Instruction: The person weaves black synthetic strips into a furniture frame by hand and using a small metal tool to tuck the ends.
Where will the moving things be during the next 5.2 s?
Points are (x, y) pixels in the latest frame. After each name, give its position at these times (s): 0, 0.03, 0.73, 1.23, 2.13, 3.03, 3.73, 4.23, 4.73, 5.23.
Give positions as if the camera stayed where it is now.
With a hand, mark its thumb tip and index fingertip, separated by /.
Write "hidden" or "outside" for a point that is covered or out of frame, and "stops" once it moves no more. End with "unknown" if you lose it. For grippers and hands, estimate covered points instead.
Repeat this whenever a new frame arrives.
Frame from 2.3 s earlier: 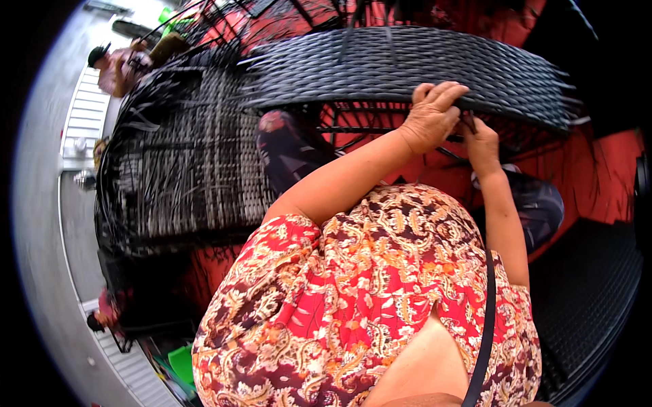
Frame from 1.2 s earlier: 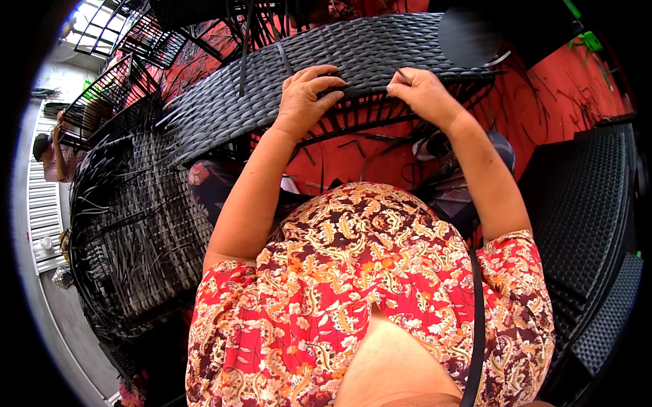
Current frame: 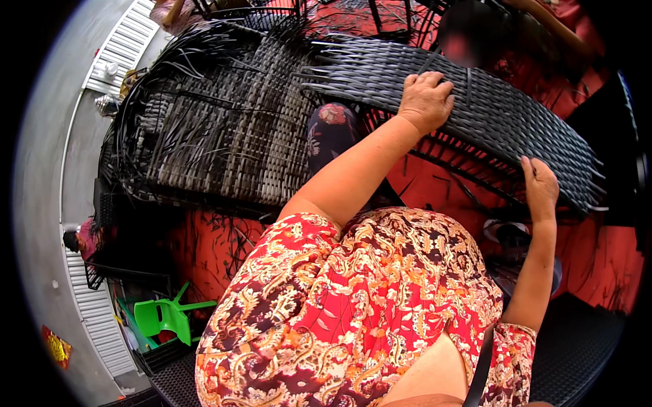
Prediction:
small metal weaving tool: (533, 169) (537, 170) (589, 203) (600, 215) (594, 231) (580, 225) (574, 223) (574, 222) (589, 269) (514, 261)
black synthetic strip: (464, 139) (466, 140) (473, 138) (463, 134) (455, 130) (451, 131) (491, 156) (487, 152) (544, 185) (557, 212)
left hand: (452, 98)/(451, 87) (453, 98)/(452, 86) (454, 100)/(453, 86) (441, 95)/(441, 82) (318, 82)/(320, 84) (315, 81)/(316, 83) (293, 88)/(297, 90) (292, 87)/(296, 88) (465, 127)/(485, 102) (496, 252)/(505, 243)
right hand: (526, 159)/(532, 173) (529, 160)/(535, 174) (582, 193)/(581, 205) (595, 203)/(594, 218) (602, 207)/(597, 218) (603, 214)/(598, 224) (598, 213)/(590, 224) (599, 213)/(591, 224) (582, 248)/(578, 251) (505, 246)/(511, 247)

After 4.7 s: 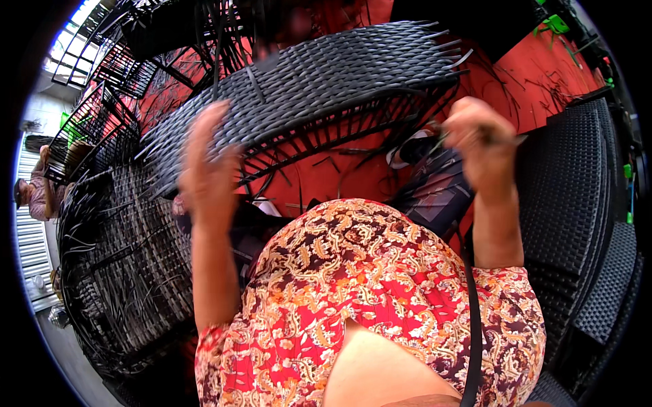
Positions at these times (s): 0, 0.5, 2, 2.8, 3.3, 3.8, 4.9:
small metal weaving tool: (483, 135) (376, 209) (363, 105) (356, 113) (361, 115) (387, 102) (428, 79)
black synthetic strip: (336, 115) (390, 118) (338, 119) (343, 111) (353, 114) (358, 110) (362, 102)
left hand: (234, 141)/(226, 107) (355, 215)/(358, 198) (329, 132)/(324, 130) (338, 119)/(339, 117) (334, 110)/(363, 107) (360, 78)/(372, 67) (314, 125)/(308, 120)
right hand: (450, 125)/(448, 131) (349, 208)/(358, 201) (346, 114)/(341, 109) (351, 114)/(348, 107) (352, 116)/(350, 111) (379, 117)/(381, 119) (412, 94)/(420, 99)

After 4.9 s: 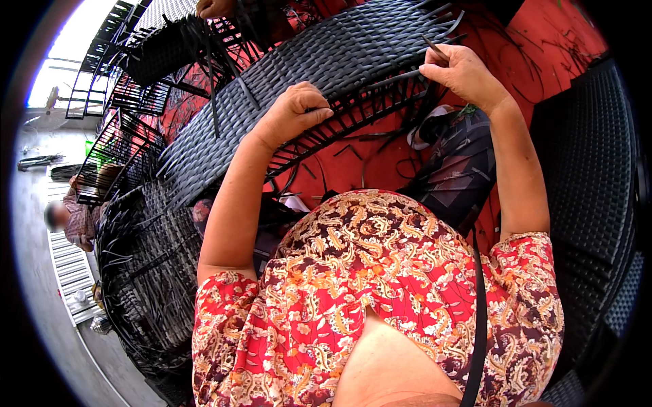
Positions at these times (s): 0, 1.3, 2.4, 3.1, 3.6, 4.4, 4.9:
small metal weaving tool: (438, 52) hidden (395, 80) (418, 68) (457, 36) (493, 60) (488, 53)
black synthetic strip: (375, 85) (427, 98) (373, 89) (394, 79) (418, 59) (422, 57) (413, 59)
left hand: (332, 115)/(325, 111) (425, 144)/(439, 124) (363, 104)/(360, 108) (365, 105)/(384, 94) (397, 55)/(410, 37) (370, 88)/(371, 85) (368, 81)/(361, 82)
right hand: (425, 69)/(434, 74) (454, 142)/(463, 134) (381, 89)/(375, 90) (407, 78)/(410, 79) (446, 48)/(449, 51) (471, 51)/(472, 57) (469, 37)/(468, 42)

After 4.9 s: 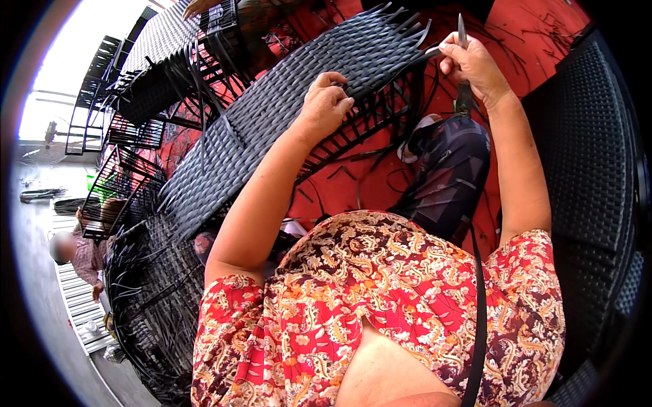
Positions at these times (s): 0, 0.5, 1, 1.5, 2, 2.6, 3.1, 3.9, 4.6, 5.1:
small metal weaving tool: (464, 56) (445, 10) (461, 54) (458, 74) (400, 97) (382, 94) (380, 75) (466, 37) (428, 36) (422, 42)
black synthetic strip: (392, 74) (382, 63) (393, 85) (379, 93) (361, 102) (366, 102) (361, 94) (387, 80) (342, 120) (321, 132)
black synthetic strip: (481, 321) (481, 321) (481, 321) (481, 321) (481, 321) (481, 321) (481, 321) (481, 321) (481, 321) (314, 212)
left hand: (352, 102)/(345, 104) (351, 99)/(345, 103) (353, 114)/(350, 108) (354, 111)/(351, 108) (355, 111)/(353, 109) (356, 106)/(347, 107) (350, 101)/(345, 102) (308, 98)/(299, 84) (253, 153)/(239, 141) (342, 253)/(355, 232)
right hand: (442, 43)/(442, 48) (419, 3)/(424, 7) (450, 71)/(458, 69) (402, 80)/(395, 70) (380, 100)/(376, 99) (373, 103)/(375, 104) (373, 86)/(381, 88) (452, 55)/(454, 58) (412, 38)/(417, 40) (413, 42)/(418, 40)

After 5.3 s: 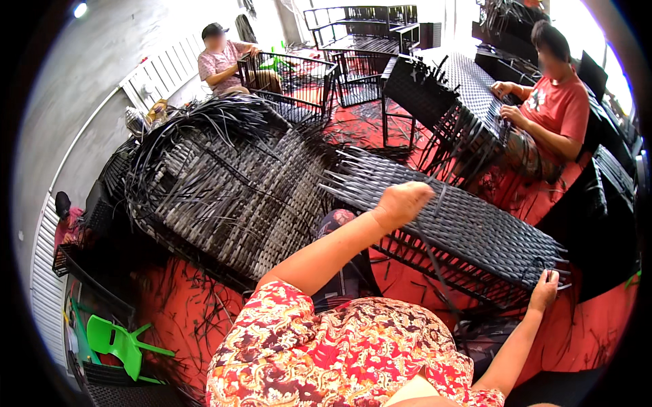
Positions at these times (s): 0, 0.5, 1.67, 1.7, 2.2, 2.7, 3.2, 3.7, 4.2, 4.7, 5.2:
small metal weaving tool: (548, 277) (547, 277) hidden hidden hidden (543, 277) (542, 274) (540, 272) stops
black synthetic strip: (453, 249) (454, 256) (468, 253) (465, 251) (463, 247) (460, 245) (465, 244) (476, 252) (444, 228) (454, 236) (461, 237)
black synthetic strip: (436, 267) (424, 261) (421, 263) (418, 260) (425, 253) (427, 251) (428, 247) (464, 209) (476, 317) (466, 401) outside
left hand: (432, 195)/(427, 191) (395, 192)/(392, 190) (392, 181)/(388, 180) (391, 181)/(387, 181) (399, 177)/(396, 175) (397, 172)/(394, 172) (399, 166)/(394, 166) (463, 221)/(482, 251) (485, 357)/(525, 324) outside/(528, 396) outside
right hand: (547, 271)/(549, 273) (547, 269)/(549, 273) (537, 268)/(541, 271) (536, 267)/(540, 270) (542, 269)/(545, 271) (544, 268)/(546, 272) (541, 269)/(543, 272) (540, 269)/(542, 272) (539, 268)/(541, 271) (532, 265)/(535, 266) (539, 263)/(540, 264)

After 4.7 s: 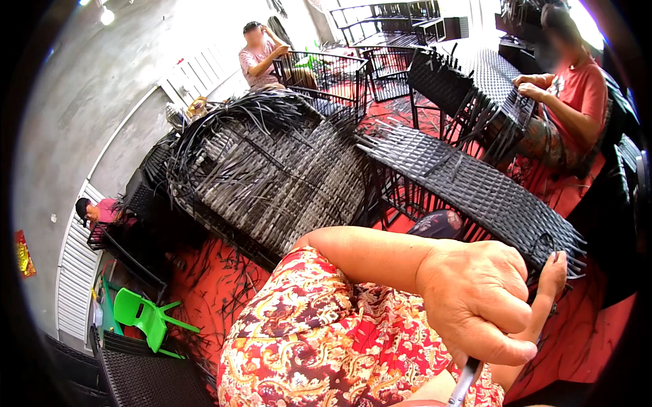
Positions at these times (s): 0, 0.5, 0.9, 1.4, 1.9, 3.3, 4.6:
small metal weaving tool: (556, 257) (559, 257) (557, 258) (560, 259) (560, 258) (558, 271) (581, 302)
black synthetic strip: (477, 219) (484, 219) (481, 216) (494, 226) (494, 225) (503, 242) (556, 271)
black synthetic strip: (467, 379) outside (487, 362) (483, 402) outside (486, 394) (486, 394)
left hand: (468, 380)/(523, 347) (508, 387)/(526, 377) (495, 395)/(552, 355) outside/(537, 395) (506, 388)/(539, 373) (423, 163)/(422, 168) (431, 192)/(437, 189)
right hand: (553, 253)/(556, 256) (560, 251)/(562, 253) (555, 254)/(557, 255) (557, 256)/(559, 257) (560, 255)/(561, 258) (556, 265)/(559, 269) (573, 295)/(572, 300)

